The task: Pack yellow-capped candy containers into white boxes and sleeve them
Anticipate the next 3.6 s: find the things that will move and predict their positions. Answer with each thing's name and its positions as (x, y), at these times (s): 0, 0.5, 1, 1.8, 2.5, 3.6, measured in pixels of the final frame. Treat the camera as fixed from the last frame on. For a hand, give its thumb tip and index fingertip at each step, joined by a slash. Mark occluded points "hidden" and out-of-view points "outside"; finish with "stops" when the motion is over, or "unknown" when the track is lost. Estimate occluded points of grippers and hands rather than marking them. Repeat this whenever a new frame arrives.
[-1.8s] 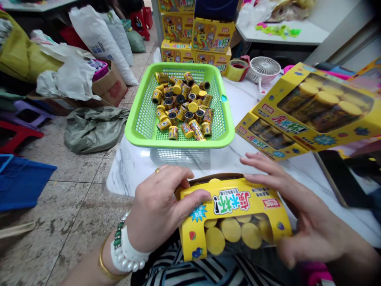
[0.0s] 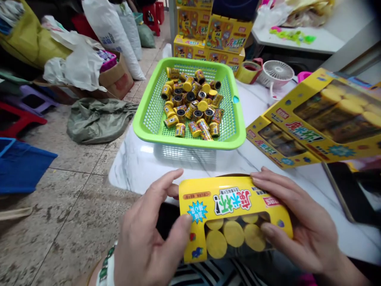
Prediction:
filled yellow candy box with window: (234, 217) (232, 219) (234, 219) (235, 223) (241, 226) (230, 208)
left hand: (184, 215)/(182, 177) (209, 217)/(195, 183) (200, 199)/(198, 188) (192, 203)/(192, 186) (199, 196)/(200, 197) (180, 184)/(184, 168)
right hand: (263, 222)/(257, 184) (255, 213)/(249, 182) (253, 203)/(243, 182) (238, 188)/(230, 189) (242, 190)/(231, 181) (268, 241)/(250, 197)

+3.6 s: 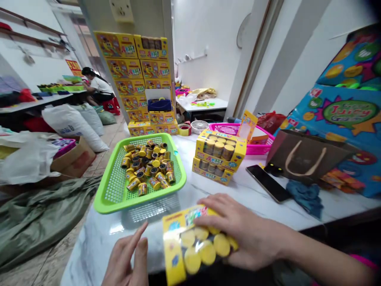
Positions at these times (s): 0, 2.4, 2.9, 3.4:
filled yellow candy box with window: (198, 242) (210, 202) stops

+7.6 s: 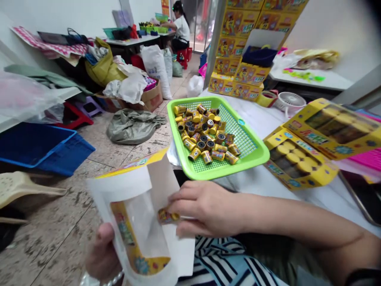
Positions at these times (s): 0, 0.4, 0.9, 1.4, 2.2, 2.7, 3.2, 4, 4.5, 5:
open yellow box with white interior: (146, 222) (161, 208) (163, 215) (148, 217) (152, 214) (154, 214) (156, 214) (149, 214) (154, 214) (153, 213)
yellow-capped candy container: (168, 215) (177, 208) (174, 216) (165, 215) (167, 214) (169, 211) (171, 209) (164, 211) (170, 217) (168, 215)
yellow-capped candy container: hidden (206, 155) (201, 157) (159, 201) (162, 201) (164, 199) (166, 197) (159, 199) (165, 203) (163, 202)
yellow-capped candy container: hidden hidden hidden hidden (208, 149) (203, 148) (160, 185) (152, 187) (159, 190) (157, 189)
yellow-capped candy container: hidden hidden hidden hidden hidden hidden hidden (197, 139) (154, 179) (152, 178)
left hand: (94, 220)/(113, 193) (122, 197)/(131, 172) (124, 204)/(145, 182) (96, 218)/(118, 188) (111, 209)/(128, 186) unknown
right hand: (176, 232)/(172, 213) (202, 170)/(203, 154) (205, 162)/(200, 154) (177, 189)/(180, 182) (209, 157)/(214, 152) (202, 153)/(191, 146) (165, 181)/(165, 170) (198, 149)/(187, 139) (176, 154)/(175, 150) (196, 133)/(191, 122)

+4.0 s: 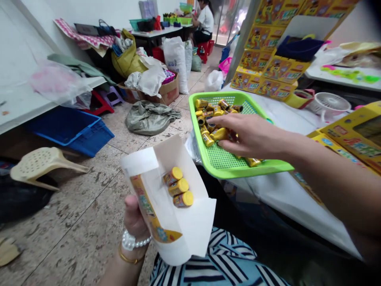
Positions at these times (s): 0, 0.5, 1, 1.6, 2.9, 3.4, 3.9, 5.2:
open yellow box with white interior: (170, 200) (173, 201) (172, 200) (171, 199) (178, 192) (175, 204) (177, 203) (173, 202)
yellow-capped candy container: (183, 199) (189, 206) (186, 205) (184, 203) (193, 192) (189, 201) (193, 197) (189, 199)
yellow-capped candy container: (179, 188) (184, 192) (182, 191) (179, 190) (188, 181) (184, 188) hidden (183, 188)
yellow-capped candy container: (173, 176) (179, 180) (177, 179) (174, 177) (183, 170) (177, 178) hidden (177, 177)
yellow-capped candy container: (219, 134) (174, 168) (173, 167) (170, 166) hidden (174, 165) hidden hidden
yellow-capped candy container: hidden hidden hidden (220, 140) (182, 155) (163, 157) hidden hidden
right hand: (219, 144)/(209, 133) (199, 146)/(196, 143) (221, 127)/(215, 116) (219, 159)/(215, 155) (189, 165)/(191, 163) (184, 142)/(190, 146) unknown

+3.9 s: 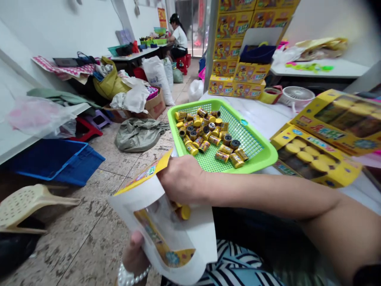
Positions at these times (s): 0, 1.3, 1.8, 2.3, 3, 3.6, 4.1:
open yellow box with white interior: (167, 222) (158, 225) (157, 226) (152, 226) (145, 225) (140, 214) (137, 178)
yellow-capped candy container: (183, 213) (174, 218) (174, 221) hidden hidden (158, 216) (151, 190)
yellow-capped candy container: hidden (167, 206) (166, 209) hidden hidden (152, 203) (146, 177)
yellow-capped candy container: hidden (160, 195) (156, 200) (154, 201) (152, 201) (145, 192) (139, 166)
yellow-capped candy container: hidden hidden hidden hidden (146, 190) (137, 181) (133, 155)
yellow-capped candy container: hidden hidden (150, 174) (145, 177) (137, 181) (130, 170) (128, 143)
left hand: (125, 230)/(138, 216) (123, 222)/(139, 209) (118, 233)/(136, 214) unknown

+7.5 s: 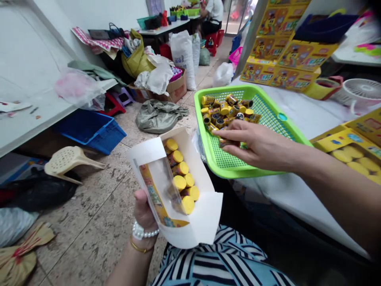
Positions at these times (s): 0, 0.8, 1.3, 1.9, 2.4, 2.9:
open yellow box with white interior: (174, 189) (179, 197) (171, 182) (173, 184) (174, 185) (165, 196)
yellow-capped candy container: (191, 193) (189, 192) (188, 192) (189, 191) (190, 190) (184, 195)
yellow-capped candy container: (187, 181) (185, 180) (184, 179) (185, 178) (186, 178) (179, 183)
yellow-capped candy container: (181, 169) (180, 168) (179, 168) (180, 167) (181, 166) (173, 172)
yellow-capped candy container: (175, 158) (174, 158) (173, 158) (174, 156) (175, 156) (167, 159)
yellow-capped candy container: (170, 146) (180, 148) (168, 147) (169, 146) (169, 145) (160, 149)
yellow-capped candy container: (185, 205) (194, 208) (181, 200) (182, 200) (184, 200) (176, 207)
yellow-capped candy container: (177, 184) (176, 185) (175, 186) (177, 186) (178, 186) (169, 194)
yellow-capped candy container: (226, 142) (194, 160) (170, 173) (171, 173) (171, 174) (163, 180)
yellow-capped candy container: hidden (266, 156) (251, 154) (195, 166) (167, 161) (157, 167)
yellow-capped candy container: hidden (239, 141) (239, 141) (239, 141) (230, 139) (215, 146)
left hand: (136, 191)/(163, 165) (145, 197)/(166, 182) (135, 181)/(167, 170) unknown
right hand: (221, 150)/(212, 143) (171, 186)/(174, 180) (242, 160)/(256, 157) (178, 168)/(180, 158) (230, 142)/(228, 129) (215, 144)/(207, 134)

